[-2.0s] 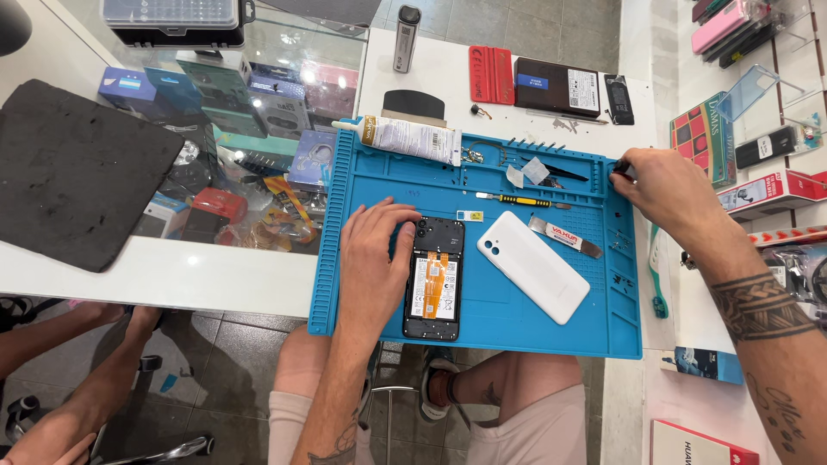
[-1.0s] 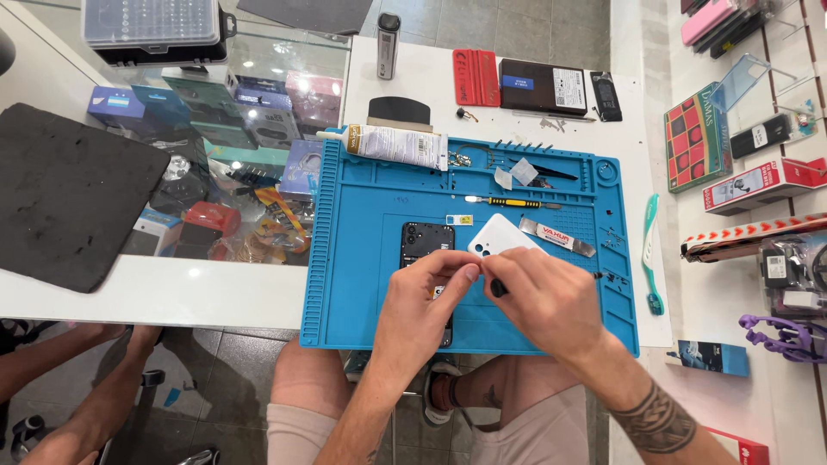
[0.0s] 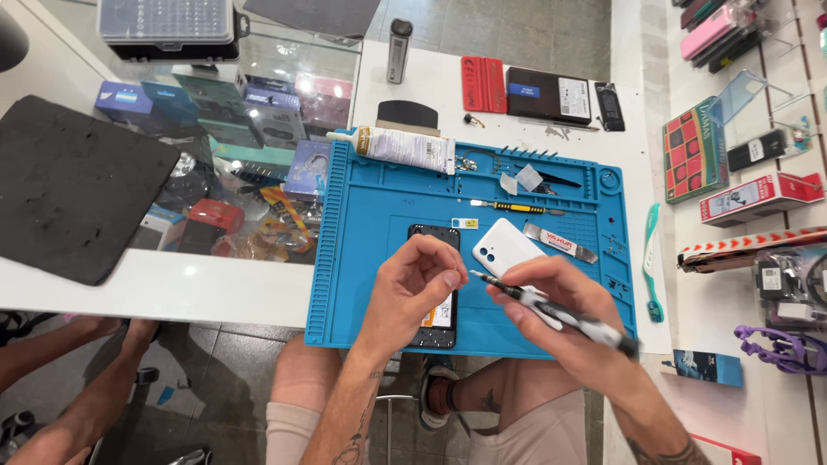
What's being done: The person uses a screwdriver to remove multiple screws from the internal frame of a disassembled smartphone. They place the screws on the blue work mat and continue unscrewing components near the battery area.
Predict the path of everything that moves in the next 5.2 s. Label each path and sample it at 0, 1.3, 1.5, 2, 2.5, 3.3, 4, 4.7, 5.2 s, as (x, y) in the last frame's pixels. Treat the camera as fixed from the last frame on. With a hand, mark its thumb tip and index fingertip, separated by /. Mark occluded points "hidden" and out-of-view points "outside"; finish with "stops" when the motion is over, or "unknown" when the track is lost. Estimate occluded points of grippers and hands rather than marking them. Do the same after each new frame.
black and white precision screwdriver: (556, 311) (553, 285) (508, 238) (458, 210) (454, 208) (450, 212) (429, 218) (421, 225) (424, 223)
left hand: (458, 272)/(450, 272) (440, 266)/(431, 248) (382, 235)/(379, 230) (373, 229)/(377, 228) (372, 230)/(377, 230) (375, 231)/(383, 230) (415, 237)/(422, 227) (426, 284)/(408, 226) (442, 299)/(392, 214)
right hand: (506, 310)/(508, 286) (489, 273)/(501, 274) (449, 239)/(464, 246) (415, 224)/(429, 237) (417, 223)/(427, 237) (412, 224)/(425, 236) (414, 239)/(425, 222) (416, 220)/(451, 213) (402, 219)/(438, 223)

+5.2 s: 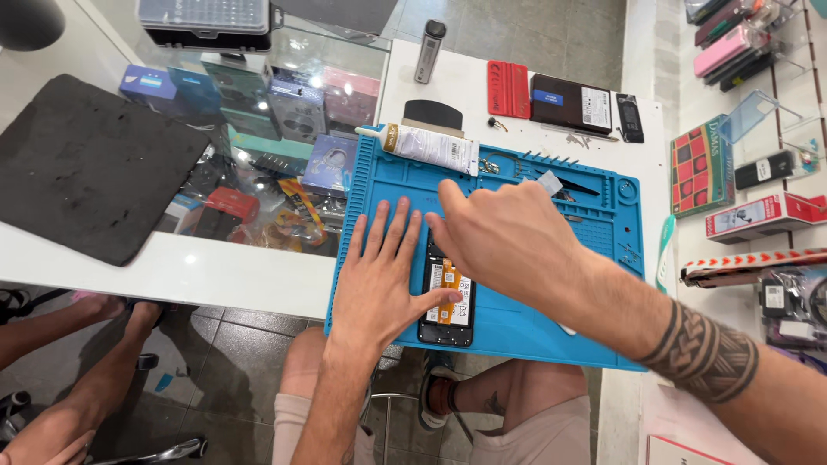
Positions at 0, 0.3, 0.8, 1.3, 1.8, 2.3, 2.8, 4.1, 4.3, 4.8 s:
black and white precision screwdriver: (454, 220) (456, 219) (450, 225) (453, 218) (646, 165) (630, 181) (533, 239) (554, 318) (538, 313) (533, 305)
left hand: (462, 297)/(419, 210) (451, 280)/(418, 211) (419, 254)/(421, 212) (420, 255)/(419, 212) (422, 256)/(422, 211) (423, 255)/(422, 210) (455, 267)/(457, 248) (451, 264)/(460, 258) (452, 265)/(462, 260) (453, 267)/(461, 265)
right hand: (434, 215)/(470, 221) (449, 226)/(462, 201) (458, 215)/(471, 206) (448, 231)/(448, 213) (639, 171)/(638, 173) (627, 186)/(641, 197) (514, 246)/(508, 237) (500, 299)/(508, 279) (476, 292)/(488, 284) (475, 289)/(482, 279)

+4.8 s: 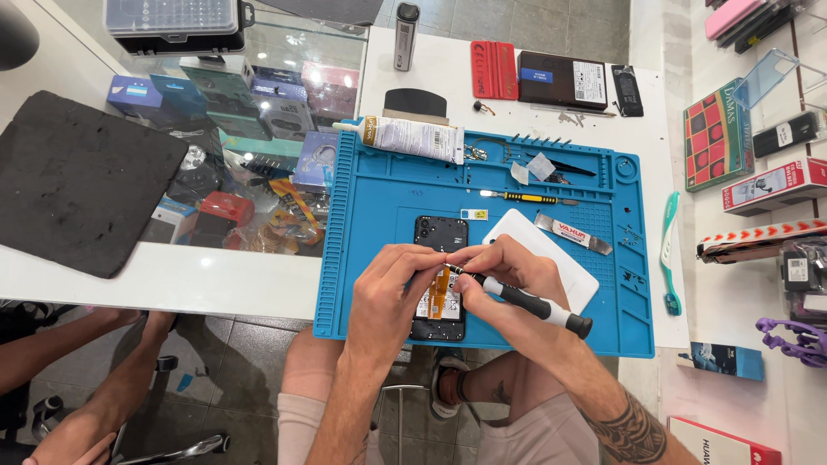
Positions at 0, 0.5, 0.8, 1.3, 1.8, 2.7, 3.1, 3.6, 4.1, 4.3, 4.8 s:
black and white precision screwdriver: (521, 298) (528, 286) (487, 218) (472, 198) (469, 201) (462, 182) (455, 204) (453, 214) hidden hidden hidden
left hand: (437, 263)/(444, 260) (442, 267)/(434, 231) (405, 252)/(406, 241) (438, 270)/(417, 241) (424, 246)/(416, 238) (461, 201)/(452, 188) (472, 253)/(447, 139) (460, 284)/(426, 199) (461, 278)/(428, 196) stops
right hand: (460, 284)/(467, 273) (462, 273)/(467, 267) (437, 225)/(446, 234) (441, 215)/(448, 225) (439, 216)/(446, 226) (463, 210)/(462, 156) (448, 209)/(480, 185) (451, 215)/(475, 201) (437, 196)/(483, 205) (445, 194)/(490, 197) (440, 202)/(488, 201)

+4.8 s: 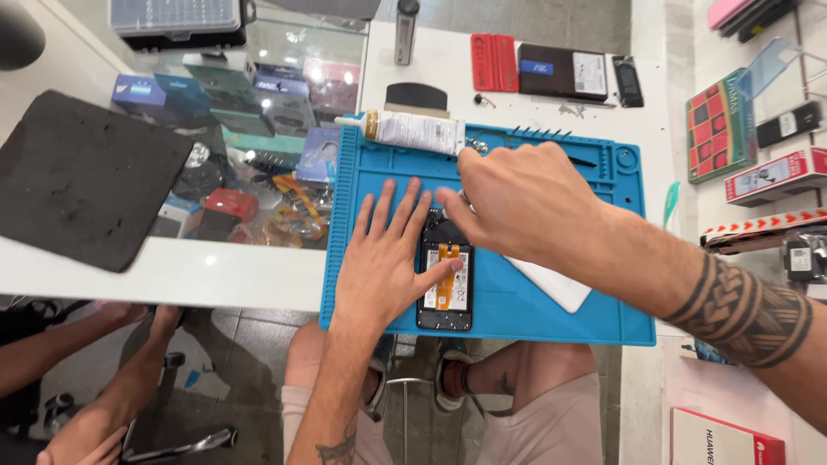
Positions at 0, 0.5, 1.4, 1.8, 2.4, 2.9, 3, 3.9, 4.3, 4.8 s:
black and white precision screwdriver: hidden (459, 201) (536, 149) (659, 143) (645, 151) (637, 153) (634, 156) (496, 276) (498, 285) (549, 280)
left hand: (461, 266)/(430, 189) (461, 264)/(429, 191) (459, 262)/(428, 190) (459, 260)/(432, 191) (458, 258)/(432, 191) (457, 256)/(432, 191) (458, 258)/(432, 190) (464, 246)/(477, 235) (461, 245)/(462, 235) (447, 247)/(445, 249)
right hand: (443, 192)/(490, 191) (442, 203)/(471, 188) (537, 143)/(527, 138) (650, 149)/(646, 150) (632, 150)/(636, 151) (633, 157)/(635, 155) (629, 158)/(634, 157) (469, 250)/(467, 247) (476, 251)/(463, 245) (538, 261)/(511, 271)

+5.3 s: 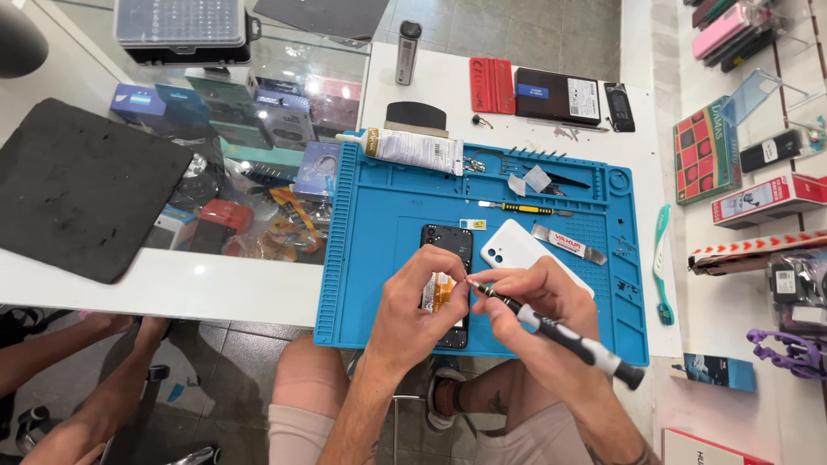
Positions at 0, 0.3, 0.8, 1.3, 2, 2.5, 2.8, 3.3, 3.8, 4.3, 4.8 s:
black and white precision screwdriver: (558, 333) (566, 319) (568, 311) (565, 306) (475, 197) (471, 195) (450, 201) (447, 193) (446, 207) (440, 207) (433, 216)
left hand: (465, 283)/(459, 281) (468, 290)/(464, 283) (471, 290)/(466, 286) (470, 291)/(465, 278) (403, 248)/(405, 233) (402, 248)/(406, 235) (447, 224)/(440, 191) (444, 209)/(446, 196) (451, 275)/(416, 254) (443, 278)/(405, 242) (457, 296)/(408, 234)
right hand: (487, 304)/(504, 302) (495, 295)/(509, 302) (497, 291)/(513, 302) (495, 288)/(512, 299) (434, 218)/(440, 229) (429, 216)/(435, 226) (438, 225)/(435, 217) (447, 201)/(438, 184) (441, 210)/(471, 189) (438, 208)/(461, 191) (436, 198)/(464, 196)

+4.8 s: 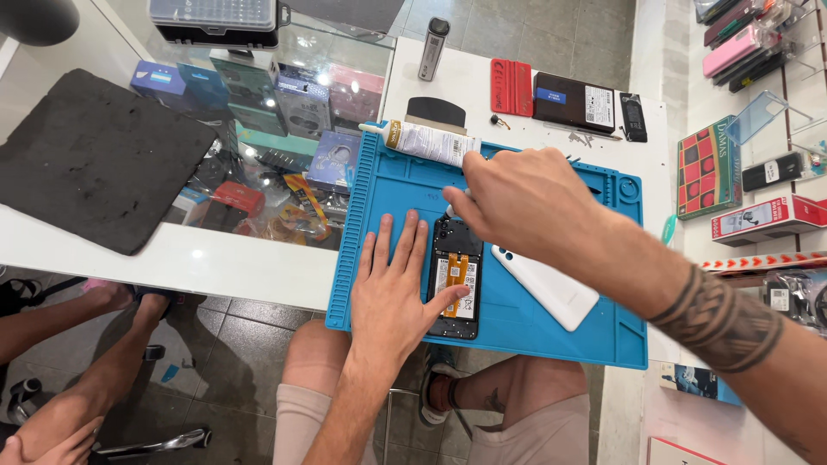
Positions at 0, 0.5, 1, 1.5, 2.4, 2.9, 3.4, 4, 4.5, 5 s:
black and white precision screwdriver: (455, 207) (463, 199) (453, 210) (538, 195) (646, 178) (633, 184) (643, 190) (522, 264) (526, 264) (536, 282)
left hand: (470, 288)/(424, 225) (467, 287)/(423, 224) (468, 287)/(426, 225) (465, 285)/(425, 225) (463, 281)/(425, 220) (420, 263)/(425, 236) (413, 263)/(427, 257) (476, 272)/(485, 259) (451, 265)/(457, 261) (444, 260)/(445, 258)
right hand: (460, 189)/(486, 189) (468, 194)/(486, 181) (459, 191)/(489, 201) (451, 194)/(476, 191) (635, 186)/(639, 181) (622, 192)/(635, 183) (633, 196)/(637, 190) (496, 272)/(495, 266) (496, 245)/(486, 260) (497, 283)/(489, 253)

